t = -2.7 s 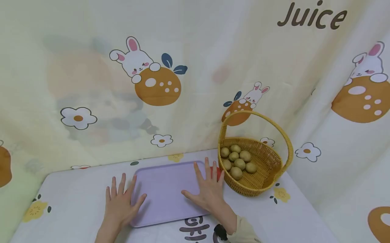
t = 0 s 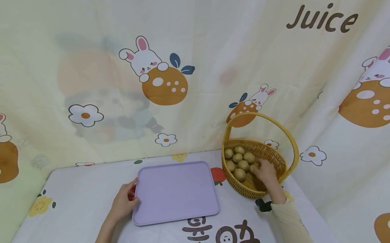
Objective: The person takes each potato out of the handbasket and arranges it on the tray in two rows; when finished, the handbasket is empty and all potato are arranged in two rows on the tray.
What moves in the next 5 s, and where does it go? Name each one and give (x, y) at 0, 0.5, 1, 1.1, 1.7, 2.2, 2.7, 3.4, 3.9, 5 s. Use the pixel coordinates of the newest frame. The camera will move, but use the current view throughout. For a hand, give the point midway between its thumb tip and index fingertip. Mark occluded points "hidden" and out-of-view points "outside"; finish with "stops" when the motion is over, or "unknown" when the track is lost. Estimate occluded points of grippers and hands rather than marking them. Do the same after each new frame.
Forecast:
small yellow potato: (254, 169) (253, 168) (254, 168) (254, 167) (234, 157) (216, 156) (195, 162) (164, 177) (155, 182) (156, 182)
right hand: (261, 163) (259, 165) (260, 164) (261, 164) (240, 154) (221, 152) (201, 159) (172, 173) (164, 178) (172, 173)

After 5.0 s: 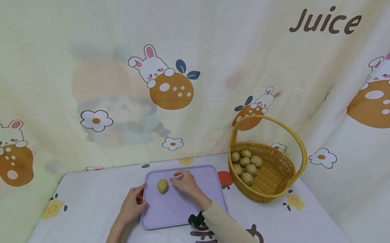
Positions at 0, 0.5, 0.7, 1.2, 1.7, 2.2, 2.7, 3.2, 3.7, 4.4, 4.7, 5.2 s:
small yellow potato: (251, 170) (251, 170) (251, 170) (251, 170) (255, 170) (258, 170) (261, 169) (261, 169) (260, 169) (253, 166) (245, 162) (234, 159)
right hand: (179, 176) (188, 171) (194, 168) (211, 157) (234, 153) (258, 159) (266, 163) (268, 165) (267, 165) (259, 161) (252, 158) (241, 155)

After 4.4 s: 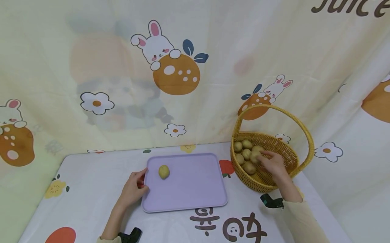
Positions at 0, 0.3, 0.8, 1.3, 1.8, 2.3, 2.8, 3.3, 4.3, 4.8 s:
small yellow potato: (256, 157) (249, 154) (237, 150) (226, 150) (210, 155) (199, 159) (186, 165) (177, 172) stops
right hand: (262, 153) (256, 149) (244, 146) (233, 146) (218, 151) (206, 156) (194, 161) (186, 167) (186, 167) (192, 164)

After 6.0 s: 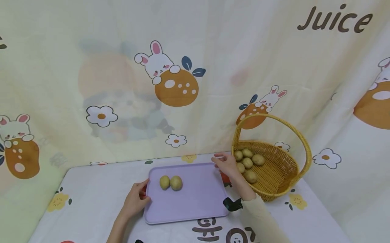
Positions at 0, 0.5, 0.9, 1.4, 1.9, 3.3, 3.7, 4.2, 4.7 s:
small yellow potato: (250, 177) (250, 177) (250, 177) (250, 177) (250, 176) (227, 160) (215, 164) (204, 171) (194, 178)
right hand: (219, 156) (236, 151) (251, 156) (257, 167) (256, 170) (233, 154) (222, 158) (211, 166) (201, 173)

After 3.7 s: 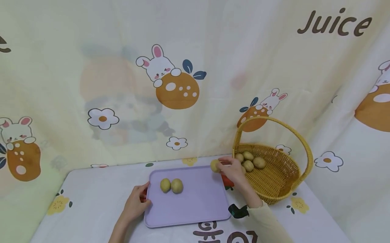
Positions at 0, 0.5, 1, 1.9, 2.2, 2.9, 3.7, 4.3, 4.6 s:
small yellow potato: (216, 166) (205, 174) (195, 181) (188, 185) stops
right hand: (223, 161) (212, 168) (202, 176) (198, 179) (199, 176) (228, 156) (246, 166) stops

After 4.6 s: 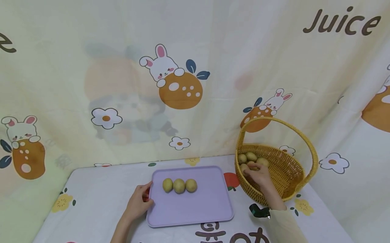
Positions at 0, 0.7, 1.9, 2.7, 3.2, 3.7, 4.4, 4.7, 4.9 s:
small yellow potato: (244, 169) (244, 164) (237, 161) (227, 162) (218, 167) (214, 172) (205, 181) (203, 184) (202, 185)
right hand: (251, 167) (251, 162) (244, 159) (233, 159) (225, 164) (221, 170) (213, 179) (211, 181) (210, 182)

